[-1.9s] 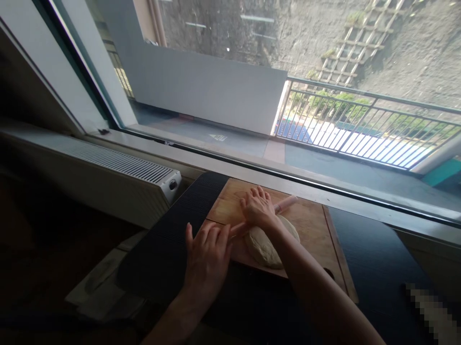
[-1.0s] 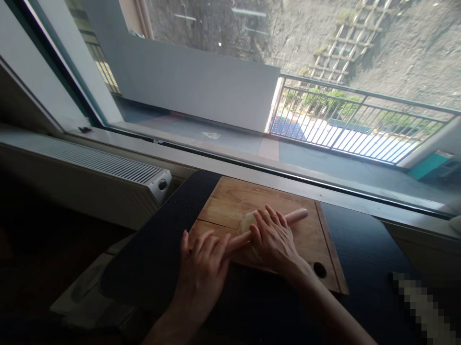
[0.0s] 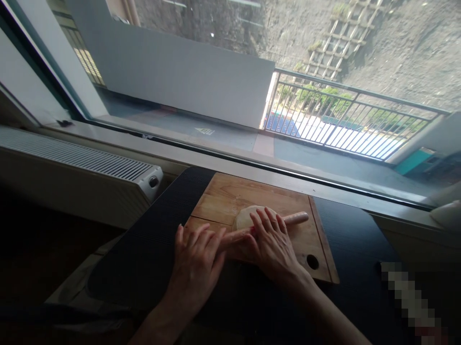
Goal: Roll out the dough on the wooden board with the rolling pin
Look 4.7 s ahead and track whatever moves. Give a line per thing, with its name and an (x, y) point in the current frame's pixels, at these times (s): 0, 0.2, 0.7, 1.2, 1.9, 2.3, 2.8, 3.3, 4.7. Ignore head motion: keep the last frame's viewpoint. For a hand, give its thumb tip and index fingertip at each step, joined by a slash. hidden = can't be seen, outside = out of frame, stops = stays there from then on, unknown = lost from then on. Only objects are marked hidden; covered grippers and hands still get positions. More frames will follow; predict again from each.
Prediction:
wooden rolling pin: (249, 233) (242, 218) (250, 239) (235, 223) (235, 223) (249, 242) (237, 232) (239, 231) (251, 232)
left hand: (219, 248)/(226, 231) (213, 237)/(215, 221) (225, 255)/(230, 237) (211, 247)/(213, 233) (212, 248)/(211, 235) (228, 266)/(230, 249) (218, 255)/(219, 240) (222, 253)/(221, 239) (235, 243)/(235, 225)
right hand: (248, 233)/(251, 214) (235, 198)/(239, 193) (253, 243)/(252, 221) (225, 205)/(228, 199) (219, 208)/(224, 203) (246, 244)/(248, 221) (228, 221)/(231, 208) (230, 222)/(234, 208) (281, 210)/(279, 204)

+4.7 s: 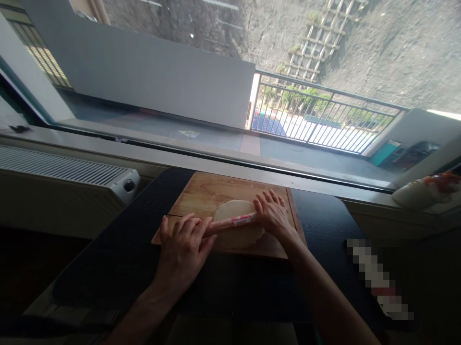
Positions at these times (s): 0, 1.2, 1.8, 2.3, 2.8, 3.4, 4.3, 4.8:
wooden rolling pin: (228, 224) (227, 225) (224, 216) (229, 218) (227, 224) (222, 218) (232, 228) (219, 214)
left hand: (210, 235)/(211, 219) (208, 242)/(212, 225) (207, 238)/(206, 221) (211, 238)/(211, 222) (204, 243)/(208, 225) (199, 241)/(199, 223) (216, 247)/(217, 230) (202, 240)/(201, 223)
right hand: (256, 201)/(256, 197) (239, 202)/(239, 196) (224, 184)/(226, 182) (238, 199)/(235, 194) (235, 219)/(233, 206) (224, 195)/(227, 195) (234, 216)/(229, 206) (205, 187)/(208, 186)

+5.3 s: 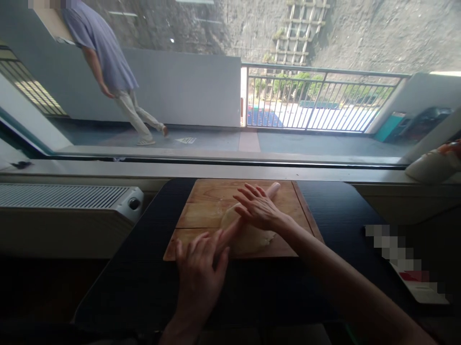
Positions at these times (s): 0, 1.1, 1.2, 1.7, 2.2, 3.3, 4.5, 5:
wooden rolling pin: (238, 224) (231, 215) (236, 219) (241, 223) (250, 236) (244, 229) (238, 220) (237, 238)
left hand: (224, 250)/(222, 232) (214, 240)/(211, 225) (215, 244)/(214, 227) (228, 244)/(226, 227) (231, 257)/(231, 237) (220, 231)/(218, 231) (224, 220)/(221, 205) (230, 247)/(226, 225)
right hand: (236, 210)/(233, 197) (225, 198)/(228, 196) (229, 206)/(232, 204) (247, 199)/(247, 200) (272, 219)/(268, 211) (278, 203)/(276, 197) (261, 211)/(259, 200) (273, 243)/(267, 221)

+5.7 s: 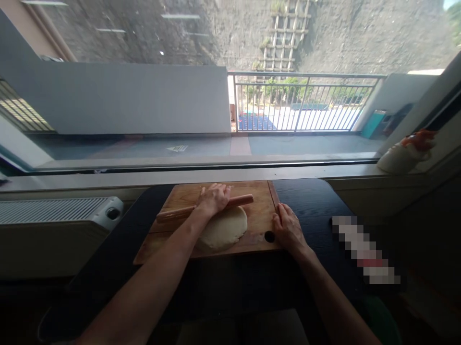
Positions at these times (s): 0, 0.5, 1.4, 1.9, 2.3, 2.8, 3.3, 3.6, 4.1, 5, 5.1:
wooden rolling pin: (206, 208) (205, 216) (203, 216) (201, 214) (199, 230) (192, 237) (181, 242) (200, 245) (193, 247) (198, 245) (191, 242)
left hand: (232, 190)/(231, 191) (230, 206)/(224, 192) (226, 203)/(226, 197) (198, 211)/(196, 202) (191, 251)/(192, 229) (175, 272)/(183, 244) (171, 284)/(170, 254) (189, 301)/(188, 265) (193, 306)/(179, 269) (181, 289)/(183, 257) (174, 273)/(174, 247)
right hand: (277, 214)/(277, 203) (276, 215)/(278, 204) (246, 207)/(239, 195) (223, 195)/(227, 195) (219, 223)/(221, 205) (202, 217)/(203, 205) (176, 215)/(178, 210) (208, 226)/(207, 212) (188, 232)/(186, 223) (208, 224)/(217, 204) (199, 212)/(208, 202)

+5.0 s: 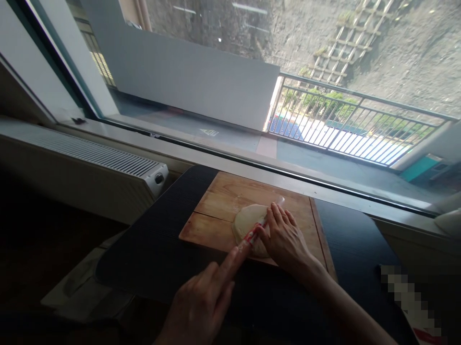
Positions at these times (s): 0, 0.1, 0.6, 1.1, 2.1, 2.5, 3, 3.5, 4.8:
wooden rolling pin: (246, 243) (237, 236) (241, 235) (231, 217) (245, 231) (233, 213) (244, 227) (243, 231) (255, 260)
left hand: (226, 282)/(234, 251) (220, 263)/(223, 237) (216, 254)/(223, 231) (212, 237)/(213, 218) (216, 242)/(219, 222) (214, 231)/(213, 213) (219, 238)/(222, 218) (213, 248)/(217, 229) (220, 285)/(228, 257)
right hand: (258, 225)/(265, 207) (249, 209)/(254, 200) (267, 233)/(268, 213) (245, 189)/(244, 189) (269, 239)/(276, 216) (250, 183)/(250, 185) (271, 227)/(277, 210) (264, 234)/(259, 219) (268, 232)/(263, 219)

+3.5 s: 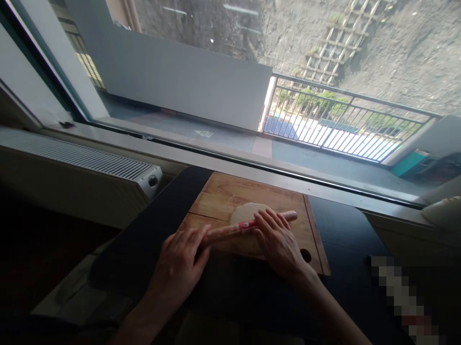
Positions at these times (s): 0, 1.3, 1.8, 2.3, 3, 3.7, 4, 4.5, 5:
wooden rolling pin: (237, 229) (249, 257) (243, 244) (243, 244) (242, 244) (239, 243) (238, 244) (218, 240) (238, 250)
left hand: (207, 247)/(211, 229) (215, 283)/(223, 256) (216, 276)/(218, 249) (219, 278)/(220, 251) (222, 287)/(220, 258) (225, 292)/(224, 257) (225, 300)/(225, 263) (214, 284)/(210, 250) (239, 303)/(240, 260)
right hand: (257, 232)/(253, 217) (262, 229)/(257, 217) (242, 199)/(241, 195) (237, 207)/(236, 201) (227, 205)/(227, 198) (215, 213)/(214, 203) (217, 215)/(214, 208) (196, 218)/(196, 208) (228, 227)/(224, 214)

